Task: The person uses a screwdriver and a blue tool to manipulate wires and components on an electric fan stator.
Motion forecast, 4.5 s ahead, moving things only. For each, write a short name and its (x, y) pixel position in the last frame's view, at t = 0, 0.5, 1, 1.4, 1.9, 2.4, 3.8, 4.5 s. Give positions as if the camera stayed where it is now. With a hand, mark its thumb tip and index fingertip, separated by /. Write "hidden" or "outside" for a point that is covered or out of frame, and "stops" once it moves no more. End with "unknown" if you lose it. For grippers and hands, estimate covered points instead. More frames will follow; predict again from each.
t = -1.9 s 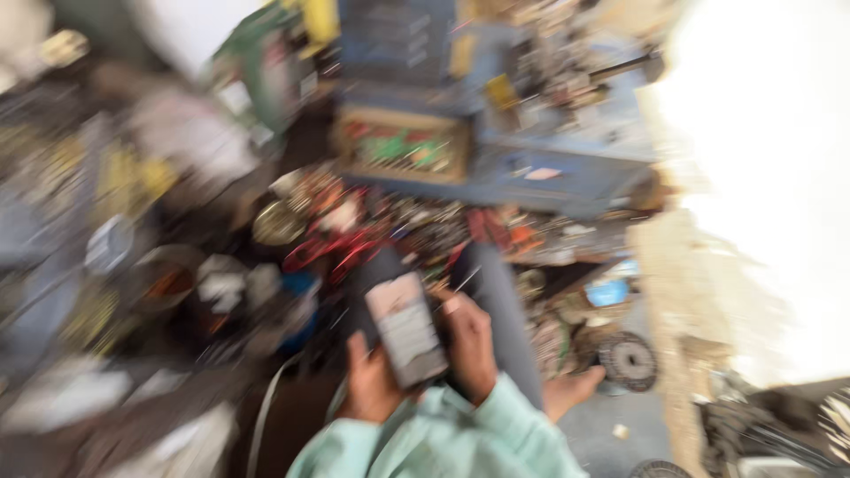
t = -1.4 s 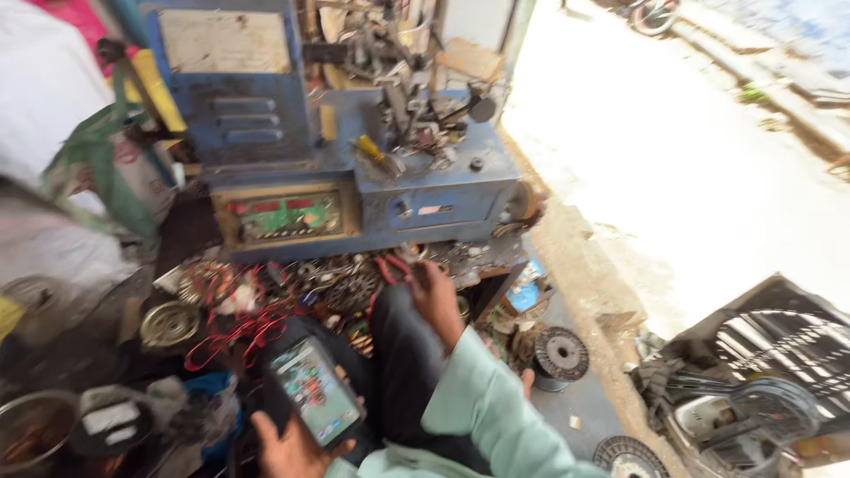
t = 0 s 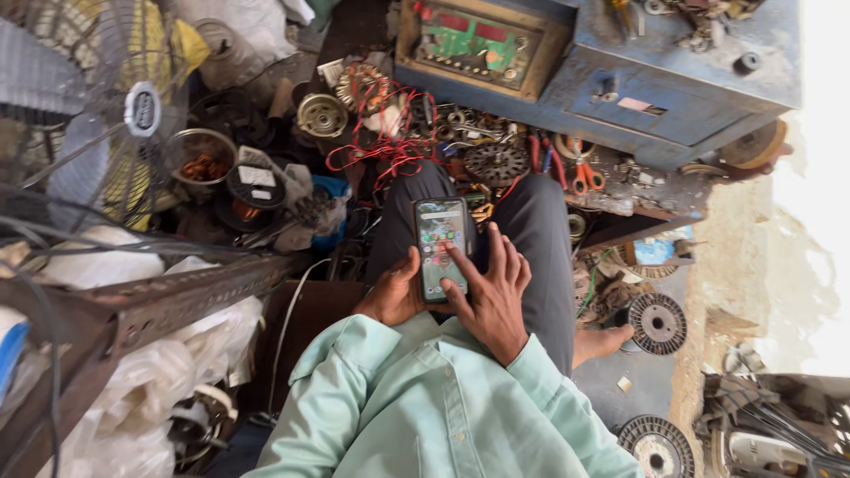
black smartphone: (442, 250) (440, 254) (442, 252) (451, 245) (480, 187) (484, 188) stops
left hand: (409, 247)/(452, 246) (407, 250)/(448, 253) (408, 251)/(448, 252) (418, 242)/(450, 241) (451, 178)/(478, 181) (455, 181)/(479, 184) (460, 181)/(484, 190) (467, 182)/(485, 193)
right hand: (446, 283)/(454, 246) (480, 270)/(493, 251) (455, 283)/(468, 248) (488, 267)/(505, 246) (502, 248)/(516, 229) (511, 200)/(493, 197) (499, 221)/(491, 193) (516, 201)/(507, 213)

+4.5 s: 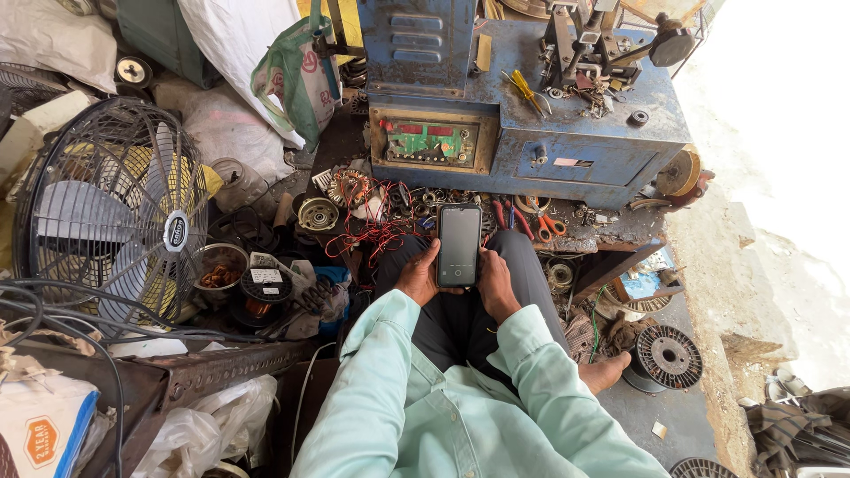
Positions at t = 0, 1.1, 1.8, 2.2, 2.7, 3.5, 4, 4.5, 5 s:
right hand: (485, 250)/(479, 261) (484, 248)/(474, 258) (485, 245)/(480, 258) (482, 246)/(475, 257) (470, 256)/(464, 250) (458, 274)/(456, 246) stops

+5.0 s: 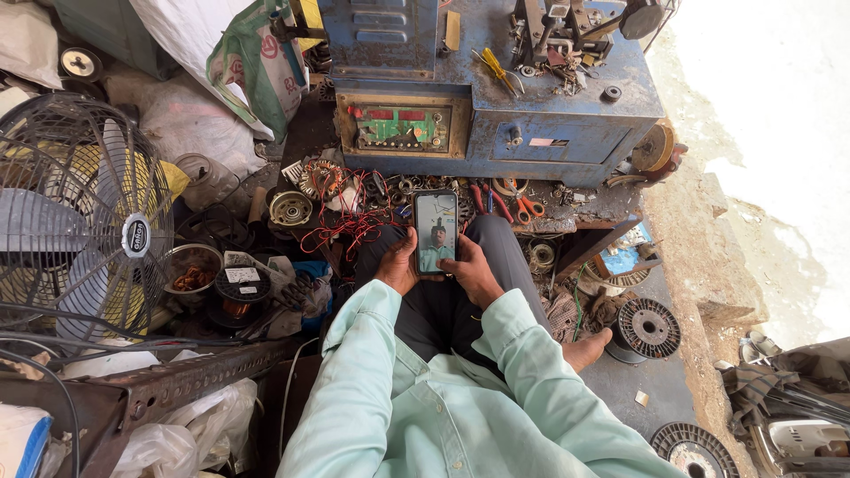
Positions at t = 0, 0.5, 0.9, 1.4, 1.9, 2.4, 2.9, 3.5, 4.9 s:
left hand: (408, 231)/(434, 232) (408, 230)/(434, 232) (408, 230)/(433, 232) (408, 229)/(430, 230) (409, 231)/(432, 232) (408, 231)/(432, 234) (409, 232)/(431, 232) (406, 233)/(430, 234) (326, 358)/(319, 376)
right hand: (440, 262)/(438, 238) (440, 264)/(439, 238) (439, 265)/(438, 238) (426, 272)/(444, 230) (435, 262)/(440, 230) (432, 268)/(440, 230) (431, 263)/(441, 230) (457, 239)/(442, 235) (482, 181)/(496, 185)

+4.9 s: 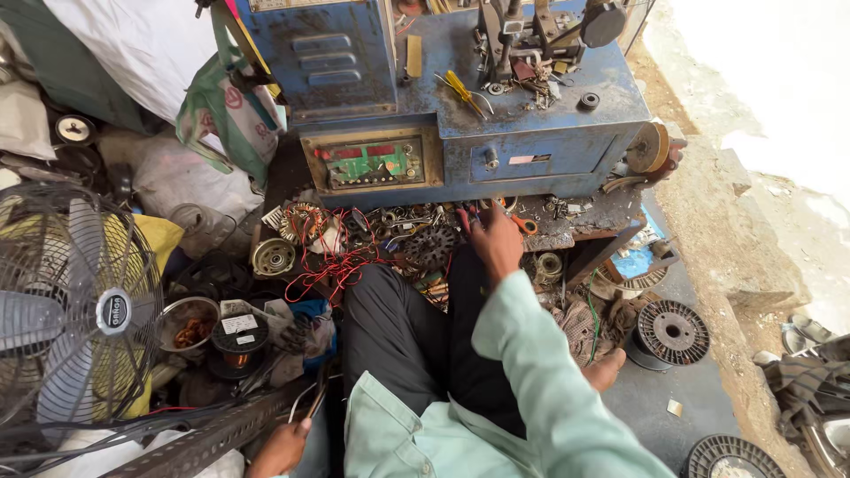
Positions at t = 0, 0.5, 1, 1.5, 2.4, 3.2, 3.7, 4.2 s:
round slotted fan stator: (430, 247) (430, 247) (430, 247) (435, 247) (433, 238) (424, 239) (428, 241) (453, 232)
blue-handled screwdriver: hidden hidden (484, 218) (465, 242) (451, 233) (458, 238) (469, 241) (479, 215)
left hand: (316, 410)/(311, 428) (314, 429)/(302, 443) (403, 265)/(377, 229) (425, 268)/(431, 211) (431, 252)/(412, 209) (428, 249)/(402, 213) (433, 256)/(405, 221) (456, 248)/(435, 202)
right hand: (468, 215)/(484, 215) (475, 210)/(488, 214) (497, 221)/(496, 215) (502, 225)/(491, 232) (445, 237)/(449, 238) (446, 242)/(448, 243) (458, 248)/(458, 250) (465, 221)/(466, 220)

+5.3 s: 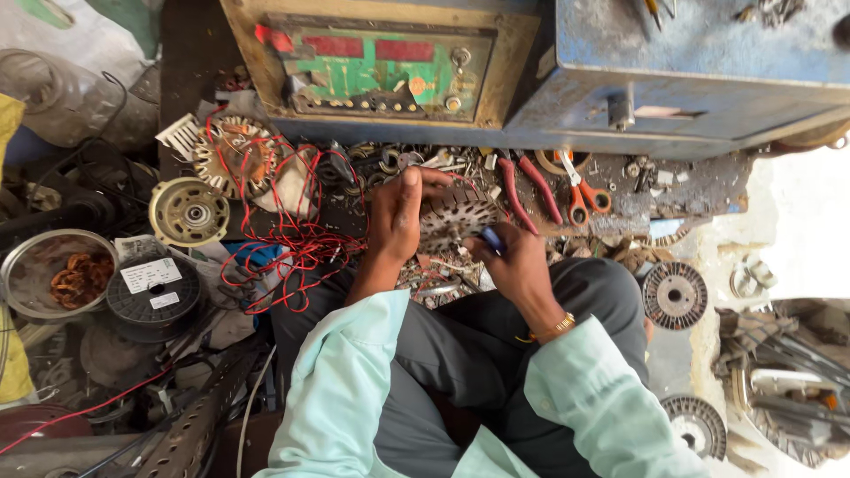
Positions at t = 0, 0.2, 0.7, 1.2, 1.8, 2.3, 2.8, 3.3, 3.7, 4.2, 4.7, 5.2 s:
round slotted fan stator: (454, 219) (449, 225) (453, 215) (437, 186) (443, 188) (431, 197) (433, 193) (436, 194) (435, 198) (434, 196) (440, 193) (439, 192)
blue-handled screwdriver: (487, 238) (502, 234) (513, 230) (528, 224) (522, 203) (487, 209) (492, 225) (522, 178) (503, 221) (505, 207) (490, 230) (500, 214)
left hand: (403, 171)/(442, 180) (392, 173)/(436, 181) (394, 212)/(446, 145) (439, 187)/(433, 154) (419, 199)/(428, 160) (437, 189)/(430, 164) (444, 191)/(438, 158) (443, 189)/(432, 157) (445, 194)/(437, 164) (446, 192)/(440, 157) (446, 198)/(440, 161) (445, 196)/(417, 173)
right hand: (470, 243)/(486, 243) (478, 231)/(488, 252) (495, 217)/(488, 257) (511, 221)/(496, 249) (491, 199)/(494, 189) (457, 190)/(459, 181) (461, 192)/(468, 194) (486, 181)/(494, 174) (457, 194)/(482, 199) (462, 188)/(476, 187) (448, 203)/(453, 196) (449, 201)/(453, 189)

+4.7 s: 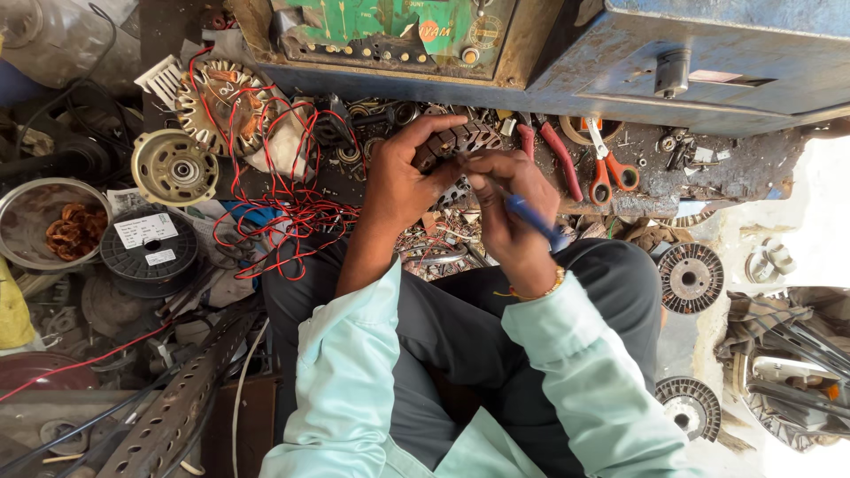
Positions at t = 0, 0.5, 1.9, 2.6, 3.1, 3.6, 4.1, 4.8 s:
blue-handled screwdriver: (515, 204) (528, 187) (509, 211) (538, 178) (538, 177) (521, 187) (524, 188) (511, 193)
left hand: (465, 164)/(461, 120) (464, 162)/(433, 132) (460, 163)/(433, 137) (465, 158)/(440, 135) (463, 157)/(440, 140) stops
right hand: (468, 171)/(476, 163) (470, 168)/(476, 154) (464, 168)/(473, 163) (481, 164)/(491, 153) (481, 166)/(488, 151) (470, 168)/(478, 157) (469, 176)/(477, 163) (465, 170)/(472, 161)

